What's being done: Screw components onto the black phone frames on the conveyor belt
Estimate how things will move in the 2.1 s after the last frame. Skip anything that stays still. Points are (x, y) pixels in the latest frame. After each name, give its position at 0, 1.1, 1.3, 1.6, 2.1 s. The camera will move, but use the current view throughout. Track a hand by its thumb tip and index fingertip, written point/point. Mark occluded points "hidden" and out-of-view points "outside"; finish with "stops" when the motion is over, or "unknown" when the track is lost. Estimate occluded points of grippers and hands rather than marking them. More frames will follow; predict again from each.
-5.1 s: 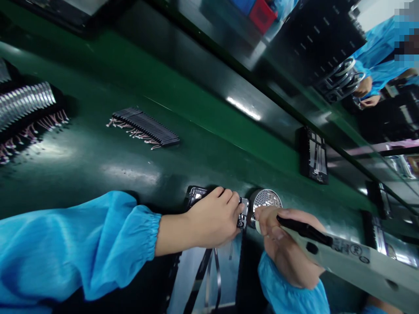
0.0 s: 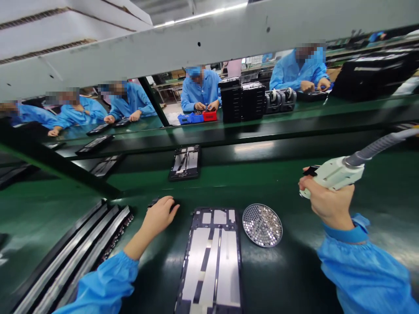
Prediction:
white electric screwdriver: (333, 175) (332, 177) (330, 176) (324, 176) (305, 178)
small black wired component: (155, 202) (226, 211) (228, 213) hidden hidden
left hand: (176, 205)/(174, 209) (232, 213)/(236, 211) (234, 215)/(238, 214) (232, 227)/(239, 215) (230, 242)/(234, 222)
right hand: (300, 179)/(311, 180) (299, 180)/(306, 176) (297, 180)/(306, 177) (292, 178)/(303, 169) (282, 181)/(286, 172)

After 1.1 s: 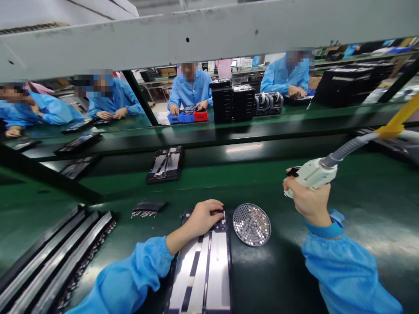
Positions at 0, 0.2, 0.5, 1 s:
white electric screwdriver: (313, 175) (312, 175) (307, 175) (289, 177)
left hand: (221, 214)/(225, 212) (224, 216)/(228, 215) (222, 228)/(229, 216) (220, 244)/(223, 223)
right hand: (284, 179)/(291, 175) (283, 179)/(290, 176) (279, 177)/(288, 169) (269, 181)/(273, 172)

